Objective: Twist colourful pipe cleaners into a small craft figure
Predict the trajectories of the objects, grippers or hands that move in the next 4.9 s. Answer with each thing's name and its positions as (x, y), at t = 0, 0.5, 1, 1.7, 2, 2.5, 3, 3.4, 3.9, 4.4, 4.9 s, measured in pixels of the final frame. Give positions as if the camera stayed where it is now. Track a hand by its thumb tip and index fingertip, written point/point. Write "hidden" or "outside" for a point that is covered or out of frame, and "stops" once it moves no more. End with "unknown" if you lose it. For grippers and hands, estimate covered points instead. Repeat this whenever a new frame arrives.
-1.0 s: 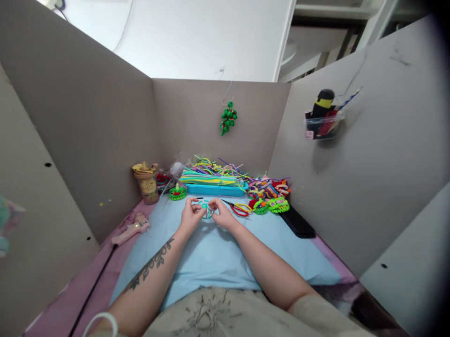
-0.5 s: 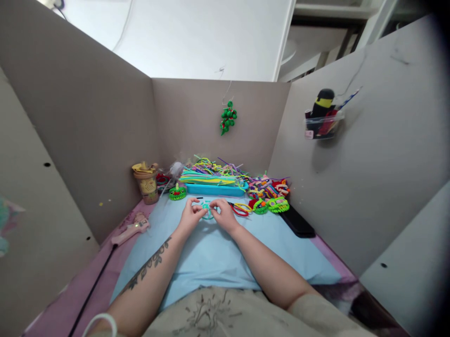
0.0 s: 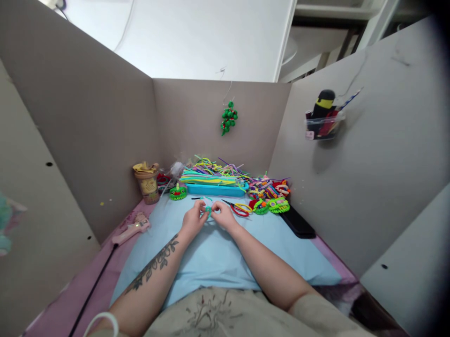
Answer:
left hand: (208, 212)/(204, 206) (207, 207)/(199, 203) (206, 206)/(199, 204) (205, 206)/(199, 204) (208, 208)/(198, 205) (207, 209)/(198, 206) (212, 214)/(204, 208) (213, 214)/(204, 208) (211, 212)/(202, 207) (206, 209)/(197, 202) (209, 209)/(199, 198)
right hand: (213, 212)/(212, 212) (210, 209)/(210, 211) (210, 209)/(207, 206) (210, 211)/(202, 210) (210, 208)/(206, 209) (210, 207)/(209, 204) (212, 206)/(214, 208) (212, 205)/(213, 209) (212, 209)/(213, 211) (214, 204)/(215, 206) (210, 206)/(210, 208)

